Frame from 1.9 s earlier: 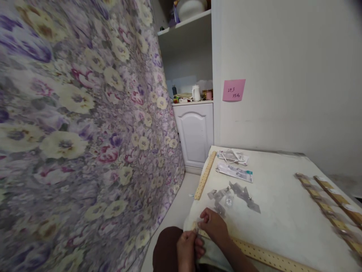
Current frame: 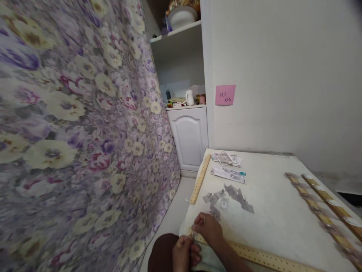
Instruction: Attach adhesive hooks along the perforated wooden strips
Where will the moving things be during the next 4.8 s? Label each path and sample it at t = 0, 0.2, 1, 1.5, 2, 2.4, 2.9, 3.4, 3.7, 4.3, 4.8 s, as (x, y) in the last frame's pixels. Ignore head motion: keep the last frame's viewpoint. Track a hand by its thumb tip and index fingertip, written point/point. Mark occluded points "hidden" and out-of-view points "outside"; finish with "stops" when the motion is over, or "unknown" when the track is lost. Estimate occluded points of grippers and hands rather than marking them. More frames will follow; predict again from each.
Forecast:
clear adhesive hook: (215, 213) (215, 213) (215, 213) (215, 213) (220, 211) (223, 211) (233, 215) (229, 245) (229, 250) (231, 260) (231, 257)
left hand: (193, 233)/(192, 244) (192, 233)/(192, 245) (191, 236)/(195, 247) (191, 235)/(195, 247) (190, 235)/(195, 247) (189, 236)/(195, 247) (208, 240)/(211, 245) (223, 237)/(221, 238) (221, 241)/(221, 247) (226, 245)/(224, 247) (227, 253)/(225, 261)
right hand: (196, 228)/(196, 226) (200, 225)/(198, 223) (225, 224)/(222, 222) (227, 217)/(224, 217) (225, 212)/(224, 210) (228, 210)/(229, 216) (236, 216)/(239, 223) (231, 237)/(235, 242) (230, 240)/(232, 246) (228, 245)/(233, 248) (230, 240)/(233, 243)

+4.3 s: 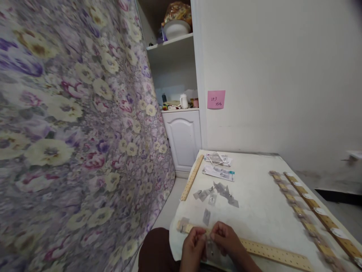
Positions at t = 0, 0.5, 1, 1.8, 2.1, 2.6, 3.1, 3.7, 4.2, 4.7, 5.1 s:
clear adhesive hook: (210, 244) (210, 242) (208, 239) (210, 239) (210, 241) (209, 245) (210, 244) (206, 243) (196, 237) (195, 233) (196, 232)
left hand: (207, 233)/(207, 236) (208, 240)/(207, 248) (205, 239)/(204, 249) (207, 236)/(205, 245) (210, 242)/(209, 249) (208, 240)/(209, 244) (207, 238)/(209, 248) (203, 241)/(204, 249) (195, 236)/(195, 244) (194, 232)/(193, 240) (194, 231)/(194, 240)
right hand: (210, 233)/(214, 236) (212, 230)/(216, 232) (216, 240)/(210, 232) (221, 230)/(215, 225) (214, 236)/(211, 236) (213, 248)/(211, 246) (211, 233)/(216, 236) (209, 235)/(210, 234) (203, 228)/(199, 227) (202, 224)/(198, 223) (203, 225)/(200, 225)

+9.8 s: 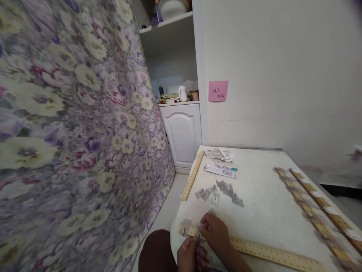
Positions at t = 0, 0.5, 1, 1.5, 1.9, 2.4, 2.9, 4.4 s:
clear adhesive hook: (212, 212) (212, 212) (212, 212) (212, 212) (212, 212) (211, 214) (224, 228) (224, 249)
right hand: (205, 229)/(204, 226) (204, 230)/(203, 225) (203, 230)/(203, 226) (206, 227)/(204, 226) (225, 216)/(222, 217) (219, 216)/(217, 216) (231, 235)/(231, 238) (234, 245)/(230, 242)

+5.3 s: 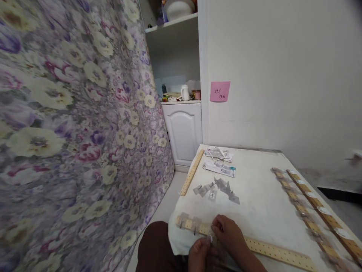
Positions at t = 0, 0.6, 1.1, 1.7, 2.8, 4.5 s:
left hand: (209, 237)/(210, 246) (209, 233)/(208, 241) (208, 233)/(208, 241) (209, 232)/(208, 240) (209, 230)/(208, 241) (206, 230)/(210, 241)
right hand: (216, 228)/(215, 230) (215, 224)/(214, 227) (215, 223)/(214, 226) (216, 223)/(215, 226) (216, 226)/(215, 226) (221, 224)/(218, 219)

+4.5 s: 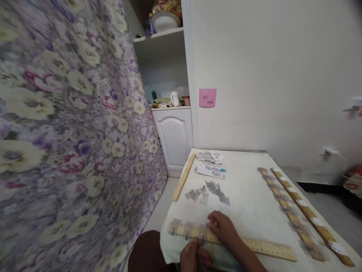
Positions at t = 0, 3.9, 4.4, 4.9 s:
clear adhesive hook: (202, 233) (193, 223) stops
clear adhesive hook: (204, 199) (220, 249) (222, 252) (218, 246)
right hand: (212, 226)/(210, 222) (225, 239)/(223, 242) (225, 242)/(223, 243) (222, 234)/(223, 237)

